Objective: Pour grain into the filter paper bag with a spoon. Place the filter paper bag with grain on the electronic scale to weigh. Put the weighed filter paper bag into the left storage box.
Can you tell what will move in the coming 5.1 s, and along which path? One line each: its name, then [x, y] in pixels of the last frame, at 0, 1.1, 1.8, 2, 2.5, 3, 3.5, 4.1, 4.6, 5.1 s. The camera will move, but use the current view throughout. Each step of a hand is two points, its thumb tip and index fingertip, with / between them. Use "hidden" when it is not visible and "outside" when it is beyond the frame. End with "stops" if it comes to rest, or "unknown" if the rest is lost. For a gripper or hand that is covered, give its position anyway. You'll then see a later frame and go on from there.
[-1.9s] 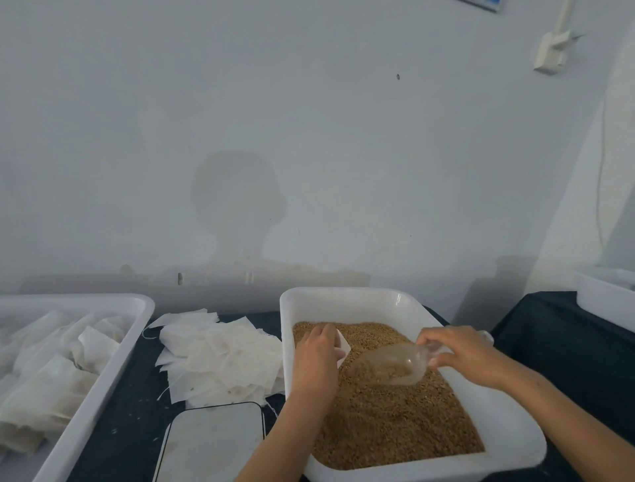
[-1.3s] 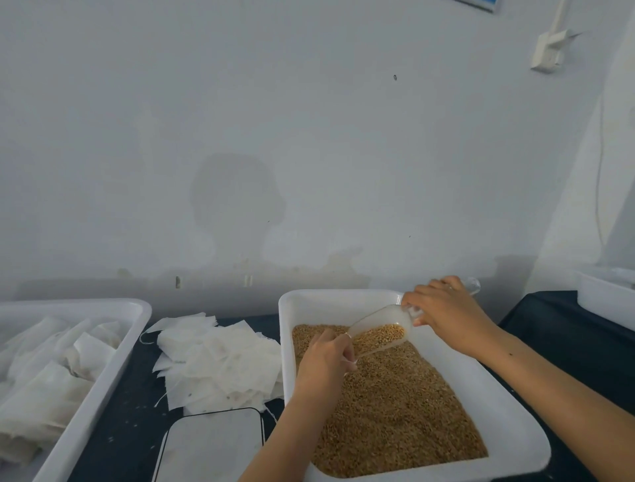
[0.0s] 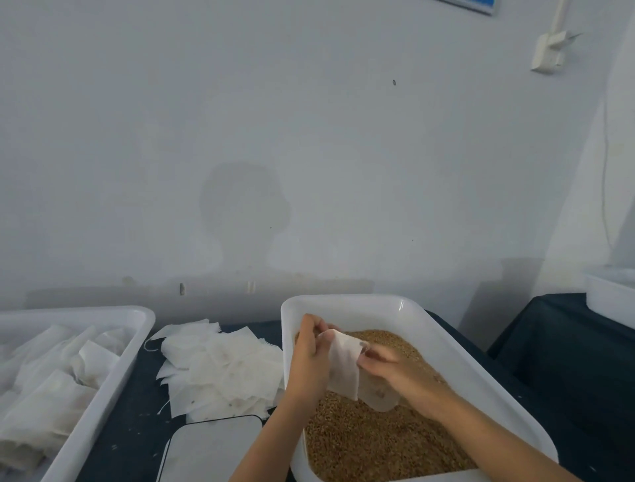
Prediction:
white filter paper bag: [343, 364] [217, 424] [218, 438] [218, 438] [218, 438] [211, 442] [23, 430] outside outside outside
left hand: [324, 333]/[328, 336] [212, 401]/[194, 422] [154, 414]/[158, 411] [145, 422]/[151, 420] [149, 428]/[155, 421] [213, 406]/[186, 374] [33, 390]/[35, 394] outside [26, 411]/[0, 387] [165, 362]/[161, 337]
right hand: [353, 362]/[345, 358] [219, 395]/[226, 408] [266, 402]/[256, 390] [268, 405]/[256, 398] [263, 409]/[254, 401] [230, 405]/[226, 391] [59, 369]/[51, 376] outside [113, 351]/[101, 351] [207, 360]/[231, 338]

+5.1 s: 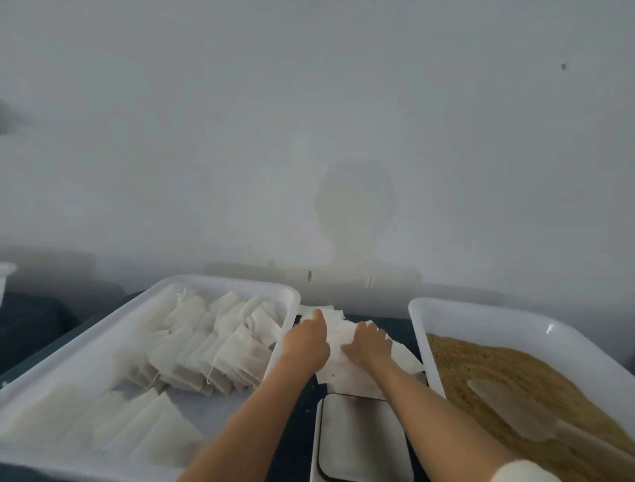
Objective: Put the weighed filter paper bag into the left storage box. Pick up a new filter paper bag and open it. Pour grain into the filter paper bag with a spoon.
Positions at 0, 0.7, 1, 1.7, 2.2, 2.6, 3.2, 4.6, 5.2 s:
clear plastic scoop: [551, 427] [551, 427] [551, 427] hidden hidden hidden [568, 431] [614, 383] [628, 379]
white filter paper bag: hidden [371, 321] [381, 317] [531, 418] [533, 425] [534, 418] [516, 430] [482, 405] [500, 379]
left hand: [318, 336]/[313, 315] [363, 330]/[358, 324] [392, 313]/[381, 316] [530, 379]/[529, 380] [552, 414]/[545, 401] [537, 403]/[530, 394] [488, 385]/[499, 365] [485, 372]/[489, 370] [508, 380]/[501, 374]
right hand: [343, 343]/[361, 328] [386, 303]/[394, 319] [387, 315]/[393, 336] [526, 391]/[527, 408] [539, 401]/[545, 420] [541, 397]/[542, 414] [568, 415]/[568, 410] [625, 395]/[629, 395] outside

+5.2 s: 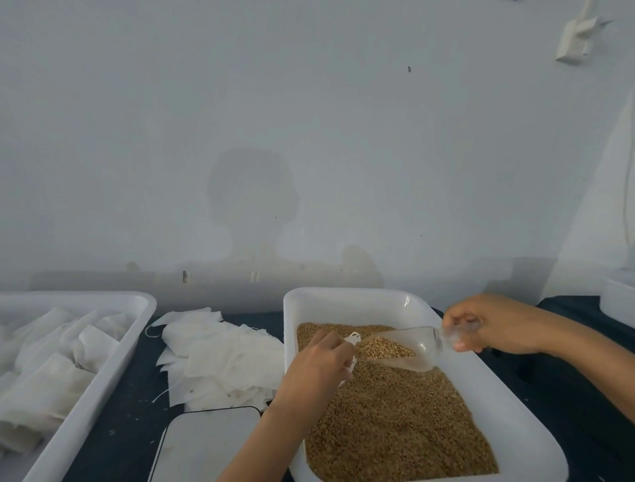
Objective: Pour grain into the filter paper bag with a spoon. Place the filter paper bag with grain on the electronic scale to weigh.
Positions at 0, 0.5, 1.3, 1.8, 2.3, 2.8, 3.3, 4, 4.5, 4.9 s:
clear plastic scoop: [435, 343] [423, 339] [428, 367] [408, 402] stops
white filter paper bag: [349, 360] [346, 382] [336, 380] [341, 352] [292, 351] [208, 407] [215, 423] [216, 428] [214, 428] [193, 420]
left hand: [355, 360]/[351, 355] [360, 370]/[357, 360] [338, 354]/[338, 354] [335, 322]/[333, 327] [297, 342]/[289, 341] [200, 388]/[164, 424] [199, 406]/[194, 399] [154, 418]/[160, 407] [194, 412]/[188, 400] [192, 405]/[180, 370]
right hand: [450, 349]/[448, 346] [437, 340]/[431, 330] [438, 378]/[438, 380] [359, 366]/[358, 347] [289, 324]/[289, 325] [210, 392]/[217, 391] [231, 406]/[228, 414] [257, 413]/[255, 392] [246, 412]/[243, 393] [209, 397]/[202, 370]

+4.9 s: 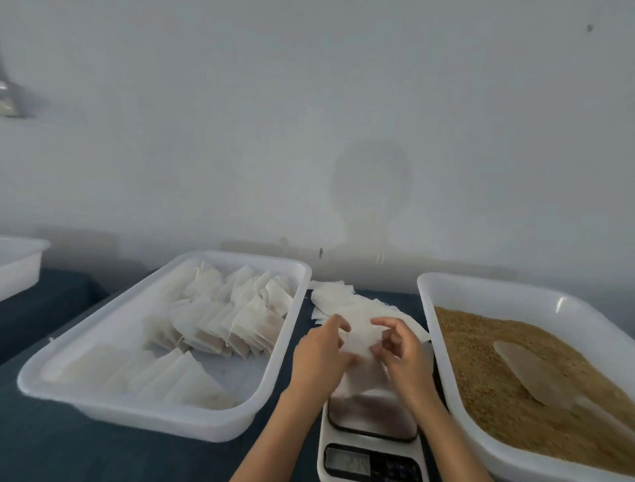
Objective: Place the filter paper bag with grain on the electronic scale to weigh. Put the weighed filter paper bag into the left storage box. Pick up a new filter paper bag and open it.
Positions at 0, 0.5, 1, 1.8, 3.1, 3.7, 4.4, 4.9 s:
white filter paper bag: [363, 360] [236, 347] [209, 380] [204, 382] [204, 382] hidden hidden hidden
white filter paper bag: hidden hidden hidden hidden [490, 318] [523, 377] [515, 366] [524, 361]
left hand: [358, 349]/[348, 321] [227, 343]/[231, 332] [205, 394]/[203, 390] [242, 316]/[231, 308] [478, 276]/[467, 274] [531, 330]/[529, 345] [528, 341]/[534, 348] [525, 345]/[523, 353]
right hand: [371, 346]/[369, 323] [246, 321]/[232, 309] [229, 399]/[240, 401] [320, 291]/[304, 298] [495, 292]/[493, 305] [529, 327]/[511, 344] [532, 333]/[527, 340] [523, 341]/[524, 331]

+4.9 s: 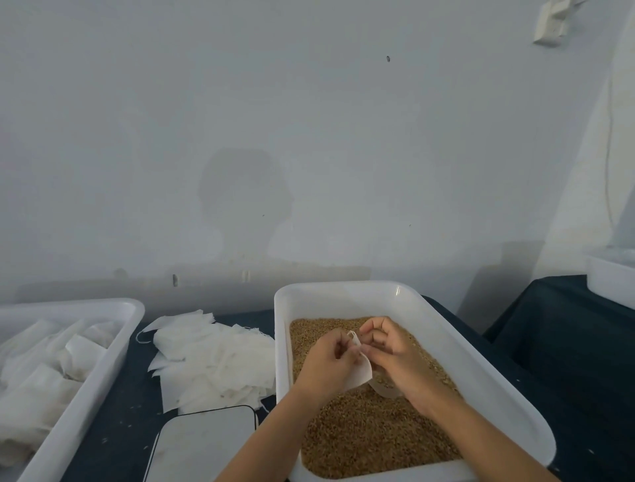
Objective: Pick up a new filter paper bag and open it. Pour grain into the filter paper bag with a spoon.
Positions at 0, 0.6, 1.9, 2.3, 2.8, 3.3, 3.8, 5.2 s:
clear plastic scoop: [390, 391] [390, 391] [390, 391] [390, 391] [390, 391] [402, 382] [414, 367] [419, 336]
white filter paper bag: [358, 366] [354, 366] [358, 365] [358, 360] [373, 360] [359, 385] [324, 356] [343, 365]
left hand: [359, 348]/[356, 357] [369, 344]/[362, 352] [362, 344]/[356, 348] [371, 350]/[359, 350] [378, 357]/[366, 355] [347, 333]/[345, 341] [303, 317]/[308, 324] [355, 355]/[353, 351]
right hand: [356, 345]/[356, 335] [355, 341]/[355, 332] [363, 340]/[355, 333] [357, 350]/[361, 332] [372, 354]/[368, 341] [393, 361]/[403, 350] [421, 359]/[419, 365] [423, 340]/[422, 332]

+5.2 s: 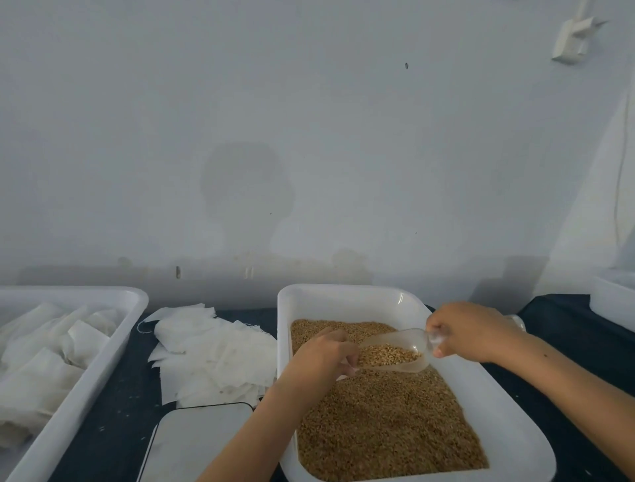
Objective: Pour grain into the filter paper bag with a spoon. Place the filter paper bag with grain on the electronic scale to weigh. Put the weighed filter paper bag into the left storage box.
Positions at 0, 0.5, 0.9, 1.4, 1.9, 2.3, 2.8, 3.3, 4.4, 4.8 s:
clear plastic scoop: [425, 346] [424, 329] [430, 376] [397, 400] stops
white filter paper bag: [345, 370] [343, 372] [339, 367] [338, 350] [258, 348] [198, 417] [205, 423] [205, 424] [194, 418] outside
left hand: [358, 360]/[356, 356] [352, 355]/[348, 352] [337, 336]/[336, 339] [337, 321]/[335, 325] [264, 339]/[256, 327] [202, 390]/[189, 403] [188, 396]/[180, 393] [138, 410]/[141, 403] [210, 390]/[184, 358] [10, 358]/outside
right hand: [427, 350]/[427, 342] [433, 331]/[430, 320] [427, 382]/[432, 395] [351, 363]/[349, 348] [278, 338]/[280, 352] [218, 400]/[221, 413] [231, 406]/[226, 402] [247, 414]/[246, 397] [204, 379]/[207, 356] [10, 345]/outside

